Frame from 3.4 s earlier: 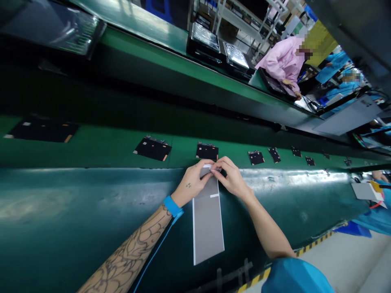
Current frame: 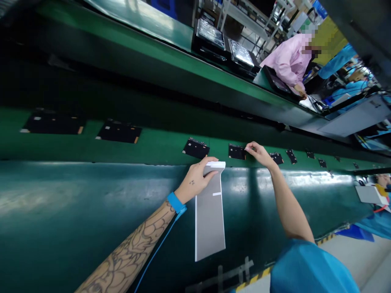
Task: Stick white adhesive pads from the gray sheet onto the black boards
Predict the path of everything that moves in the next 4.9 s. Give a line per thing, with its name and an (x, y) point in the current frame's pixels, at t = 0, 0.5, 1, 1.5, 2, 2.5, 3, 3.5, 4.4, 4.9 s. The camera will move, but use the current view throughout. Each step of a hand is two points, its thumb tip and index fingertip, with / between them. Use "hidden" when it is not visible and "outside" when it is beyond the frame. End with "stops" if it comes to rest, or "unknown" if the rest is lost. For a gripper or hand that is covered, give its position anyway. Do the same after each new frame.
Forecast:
left hand: (215, 171)/(217, 161) (215, 171)/(217, 161) (215, 171)/(217, 160) (213, 171)/(218, 159) (216, 171)/(217, 160) (215, 171)/(217, 161) (215, 171)/(216, 161) (212, 170)/(217, 158) (211, 170)/(209, 163) (211, 170)/(211, 164)
right hand: (245, 147)/(246, 149) (245, 148)/(246, 150) (236, 155)/(235, 154) (212, 168)/(209, 167) (243, 152)/(242, 154) (253, 151)/(253, 152) (258, 147)/(260, 147) (210, 168)/(207, 166) (213, 167)/(210, 165) (213, 167)/(211, 167)

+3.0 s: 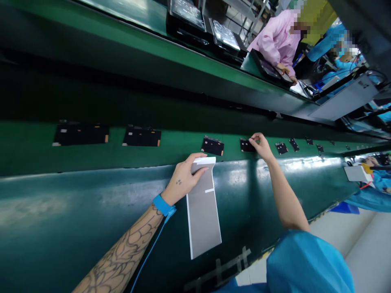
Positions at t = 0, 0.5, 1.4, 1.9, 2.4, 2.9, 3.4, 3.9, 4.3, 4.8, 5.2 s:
gray adhesive pad sheet: (203, 208) (202, 210) (204, 206) (203, 207) (195, 205) (192, 208) (192, 207) (191, 210) (188, 209) stops
left hand: (206, 167)/(206, 157) (202, 167)/(207, 154) (201, 167)/(198, 160) (201, 167)/(201, 160) (203, 164)/(203, 159) stops
right hand: (250, 139)/(252, 139) (199, 165)/(196, 163) (203, 163)/(200, 162) (203, 164)/(201, 164) (222, 153)/(221, 154) (241, 144)/(243, 144) (242, 143)/(247, 141) (203, 163)/(202, 161) (204, 162)/(202, 162) (208, 161)/(206, 162) (254, 144)/(255, 144)

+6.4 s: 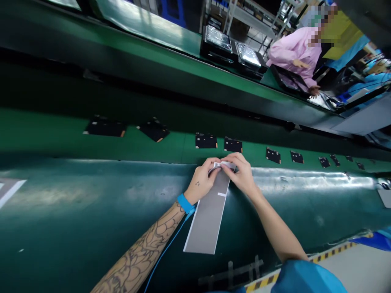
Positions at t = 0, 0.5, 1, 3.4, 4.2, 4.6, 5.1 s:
gray adhesive pad sheet: (209, 208) (208, 210) (207, 210) (217, 191) (207, 206) (207, 207) (209, 212)
right hand: (226, 165)/(224, 162) (218, 167)/(216, 167) (218, 168)/(215, 168) (264, 148)/(267, 152) (263, 147)/(262, 147) (266, 146)/(268, 145) (227, 170)/(224, 168)

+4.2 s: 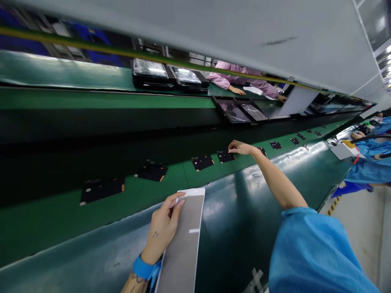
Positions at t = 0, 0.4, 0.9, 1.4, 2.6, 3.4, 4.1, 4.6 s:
gray adhesive pad sheet: (183, 244) (182, 247) (183, 253) (181, 255) (176, 259) (179, 255) (180, 250) (187, 241)
right hand: (229, 151)/(229, 152) (231, 150)/(232, 148) (191, 195)/(188, 194) (186, 199)/(184, 199) (188, 199)/(186, 200) (241, 149)/(244, 148) (244, 149)/(247, 148) (205, 183)/(202, 182)

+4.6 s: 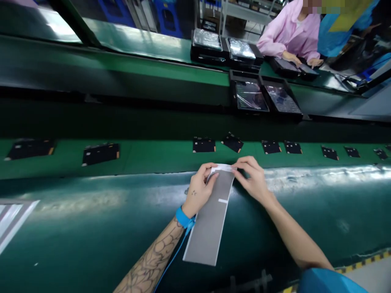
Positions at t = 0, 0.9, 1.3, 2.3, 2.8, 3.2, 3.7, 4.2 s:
gray adhesive pad sheet: (210, 216) (211, 218) (211, 219) (210, 217) (220, 217) (228, 217) stops
black circuit board: (271, 146) (271, 146) (271, 146) (271, 146) (270, 150) (293, 152) stops
left hand: (218, 175)/(217, 169) (221, 176)/(221, 171) (221, 177)/(218, 173) (220, 178)/(217, 173) (229, 177)/(229, 172) (238, 178)/(237, 171) stops
right hand: (237, 169)/(234, 168) (231, 167)/(230, 169) (282, 145)/(287, 145) (286, 144)/(287, 141) (267, 156)/(272, 145) (243, 177)/(240, 173) (240, 178)/(236, 177) (275, 146)/(278, 148)

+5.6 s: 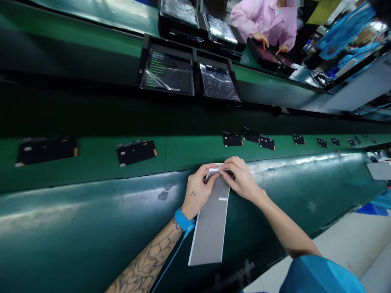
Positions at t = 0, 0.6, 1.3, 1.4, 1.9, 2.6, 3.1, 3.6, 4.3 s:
right hand: (221, 173)/(219, 173) (260, 132)/(260, 132) (261, 132)/(261, 133) (261, 133)/(261, 133) (264, 131)/(264, 131) (263, 133)/(264, 133) (265, 132)/(268, 131) (229, 171)/(225, 166) (223, 171)/(222, 171)

